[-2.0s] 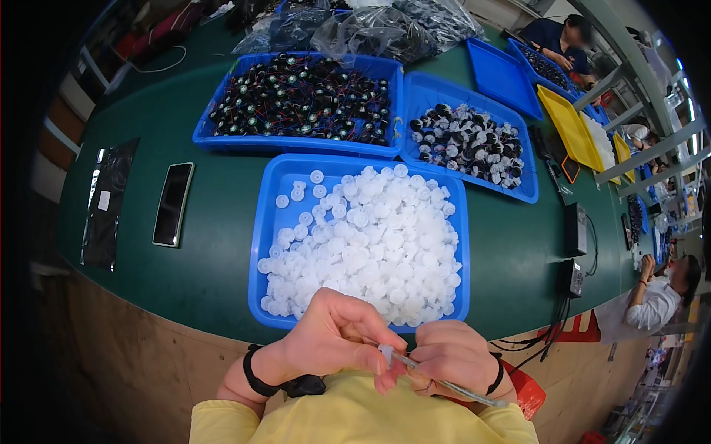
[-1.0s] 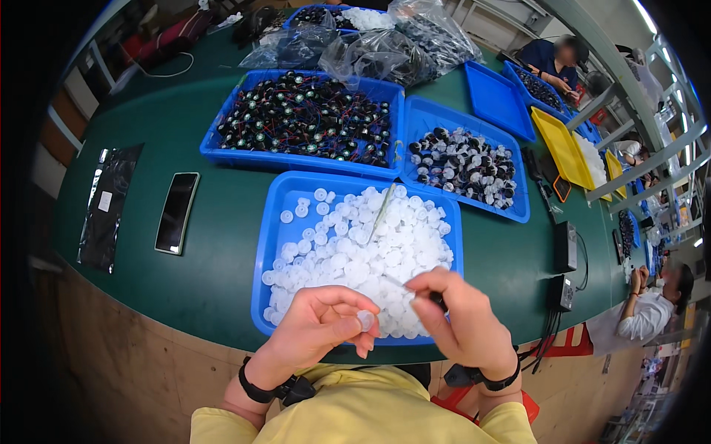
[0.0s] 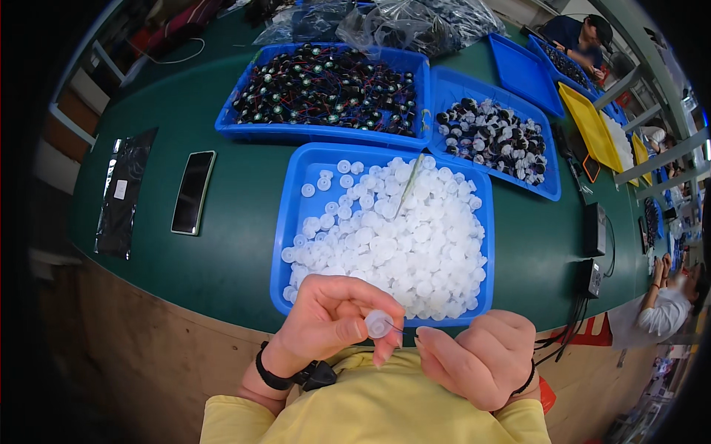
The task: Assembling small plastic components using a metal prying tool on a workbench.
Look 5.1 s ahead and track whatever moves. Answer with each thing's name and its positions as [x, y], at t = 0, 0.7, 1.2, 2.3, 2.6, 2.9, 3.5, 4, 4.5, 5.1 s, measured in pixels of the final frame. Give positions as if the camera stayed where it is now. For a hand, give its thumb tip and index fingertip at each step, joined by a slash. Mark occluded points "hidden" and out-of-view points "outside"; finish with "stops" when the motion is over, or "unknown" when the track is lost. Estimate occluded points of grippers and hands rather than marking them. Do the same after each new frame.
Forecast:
white plastic cap: [378, 324] [380, 321] [386, 323] [389, 319] [391, 316] [391, 313] [395, 317] [415, 323] [437, 329] [428, 316]
black round component with wires: hidden hidden hidden [438, 328] hidden hidden hidden [407, 285] [418, 324] [416, 315]
left hand: [358, 327]/[394, 307] [373, 328]/[398, 306] [379, 334]/[402, 305] [383, 329]/[390, 304] [383, 326]/[392, 302] [384, 322]/[393, 299] [390, 329]/[395, 295] [411, 311]/[416, 293] [421, 328]/[426, 277] [412, 324]/[422, 293]
right hand: [441, 341]/[433, 326] [447, 341]/[439, 325] [431, 331]/[433, 318] [416, 324]/[423, 305] [426, 323]/[424, 307] [426, 324]/[423, 308] [419, 318]/[420, 306] [426, 306]/[430, 289] [445, 308]/[457, 306] [429, 322]/[446, 315]

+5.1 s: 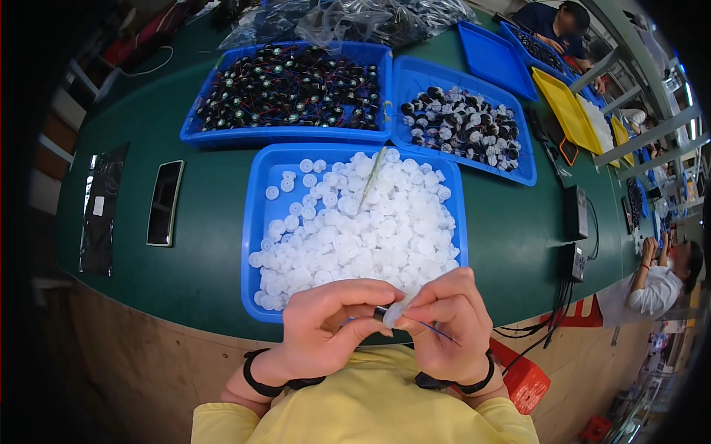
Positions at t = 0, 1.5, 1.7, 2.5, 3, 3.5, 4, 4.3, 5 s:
white plastic cap: [393, 315] [397, 349] [397, 351] [412, 348] [424, 333] [397, 361] [482, 247] hidden hidden
black round component with wires: [381, 314] [385, 342] [389, 346] [405, 341] [422, 325] [393, 352] [477, 249] hidden hidden
white plastic cap: [272, 193] [272, 193] [272, 193] [272, 193] [272, 193] [272, 193] [272, 193] [273, 191] [259, 226]
left hand: [379, 324]/[386, 291] [374, 355]/[392, 306] [379, 354]/[392, 286] [395, 346]/[369, 329] [399, 357]/[381, 297] [380, 353]/[393, 299] [308, 267]/[306, 247] [271, 204]/[272, 193] [254, 226]/[268, 222]
right hand: [396, 321]/[410, 313] [388, 363]/[378, 321] [390, 365]/[377, 329] [394, 351]/[384, 327] [413, 336]/[405, 308] [383, 359]/[374, 328] [459, 249]/[471, 234] [488, 152]/[490, 135] [356, 109]/[355, 102]

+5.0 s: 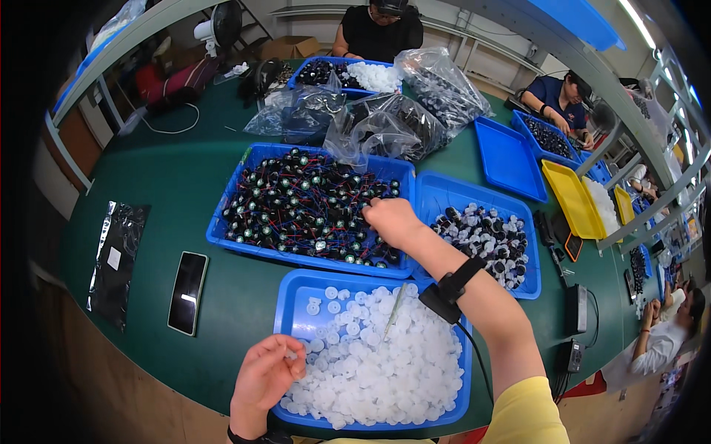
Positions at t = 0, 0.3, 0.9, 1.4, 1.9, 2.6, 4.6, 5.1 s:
white plastic cap: [291, 353] hidden hidden hidden [384, 423] [371, 428] [381, 436] [377, 433]
black round component with wires: hidden [397, 210] [420, 424] hidden hidden hidden hidden hidden
left hand: [284, 348]/[297, 346] [317, 368]/[327, 374] [405, 417]/[400, 439] [407, 430]/[402, 434] [377, 415]/[399, 400] [362, 420]/[379, 406] [368, 429]/[387, 418] [371, 431]/[382, 417]
right hand: [375, 226]/[375, 219] [394, 224]/[394, 209] [415, 437]/[418, 409] [415, 438]/[416, 428] [429, 435]/[432, 430] outside/[442, 442] [417, 440]/[411, 431] [404, 430]/[405, 424]

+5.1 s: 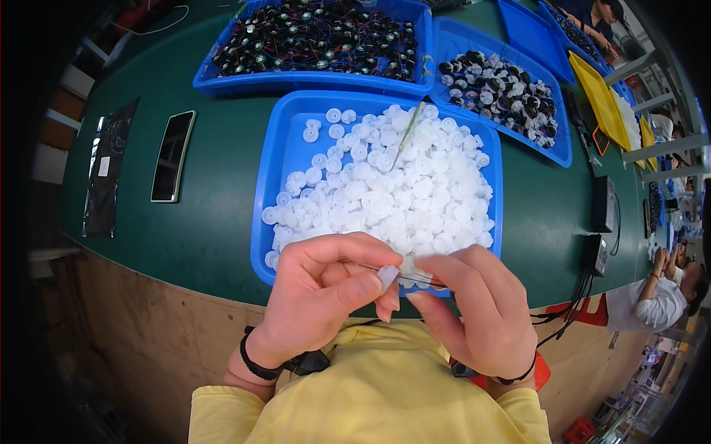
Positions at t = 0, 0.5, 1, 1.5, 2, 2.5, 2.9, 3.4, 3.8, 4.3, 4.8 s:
white plastic cap: [387, 277] [388, 276] [394, 276] [397, 280] [409, 262] [428, 282] [428, 302] [441, 295] [436, 303] [435, 297] [432, 290]
black round component with wires: hidden [451, 296] [432, 279] [413, 262] [394, 245] [417, 269] [416, 291] [427, 292] [420, 302] [425, 288] [420, 284]
left hand: [377, 282]/[395, 259] [373, 285]/[393, 253] [379, 284]/[399, 255] [385, 295]/[401, 261] [395, 277]/[408, 255] [406, 278]/[415, 250] [403, 292]/[414, 267] [412, 305]/[428, 265] [411, 320]/[431, 276] [418, 301]/[429, 261] [411, 299]/[418, 267]
right hand: [424, 288]/[428, 272] [427, 289]/[433, 268] [421, 285]/[423, 269] [417, 292]/[423, 271] [415, 277]/[426, 254] [444, 270]/[456, 265] [433, 303]/[440, 285] [468, 301]/[463, 292] [428, 316]/[441, 286] [435, 297]/[451, 281] [455, 288]/[452, 279]

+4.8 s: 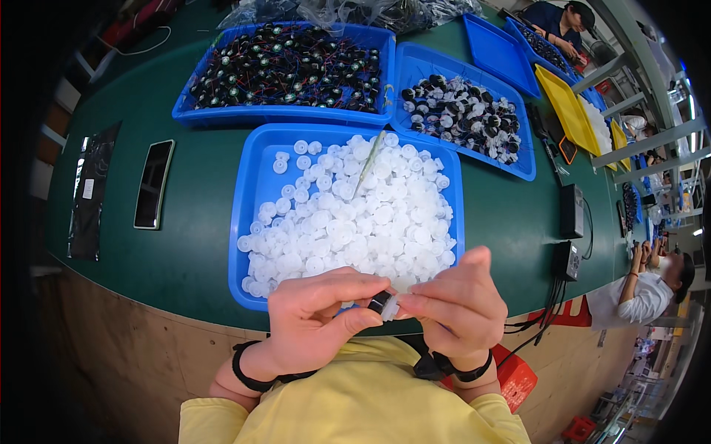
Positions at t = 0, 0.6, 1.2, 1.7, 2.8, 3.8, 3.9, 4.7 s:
white plastic cap: [391, 307] [374, 310] [391, 327] [392, 321] [432, 317] [393, 336] [393, 334] hidden
black round component with wires: [380, 302] [366, 299] [387, 317] [386, 312] [431, 307] [391, 330] [391, 328] hidden
left hand: [373, 316]/[378, 287] [358, 314]/[376, 273] [373, 326]/[378, 263] [374, 322]/[355, 304] [387, 334]/[377, 276] [374, 317]/[382, 271] [377, 317]/[384, 270] [281, 180]/[272, 167]
right hand: [414, 304]/[407, 296] [389, 328]/[392, 297] [376, 337]/[381, 302] [370, 320]/[378, 294] [417, 313]/[417, 293] [378, 346]/[381, 305] [378, 342]/[382, 303] [481, 117]/[486, 85]

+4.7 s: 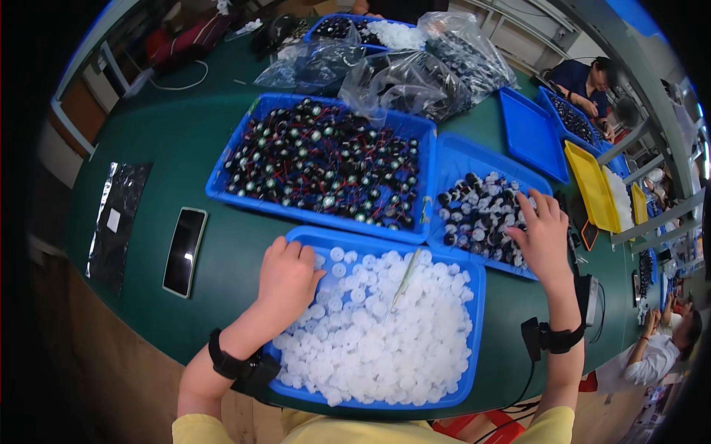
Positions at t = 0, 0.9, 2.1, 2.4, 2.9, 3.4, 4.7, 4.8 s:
white plastic cap: [318, 261] hidden [376, 401] [377, 417] [377, 401] [376, 406] [356, 391] [333, 376]
black round component with wires: hidden [411, 179] [438, 421] [463, 427] [450, 434] [440, 443] [454, 429] [469, 398]
left hand: [314, 276]/[307, 264] [316, 334]/[326, 338] [373, 406]/[399, 389] [370, 412]/[396, 403] [367, 393]/[385, 383] [366, 413]/[373, 389] [345, 398]/[354, 372] [323, 385]/[331, 359]
right hand: [512, 228]/[521, 197] [405, 197]/[417, 178] [423, 417]/[429, 415] [443, 426]/[446, 424] [423, 424]/[427, 426] [418, 426]/[419, 427] [425, 413]/[424, 413] [442, 376]/[434, 374]

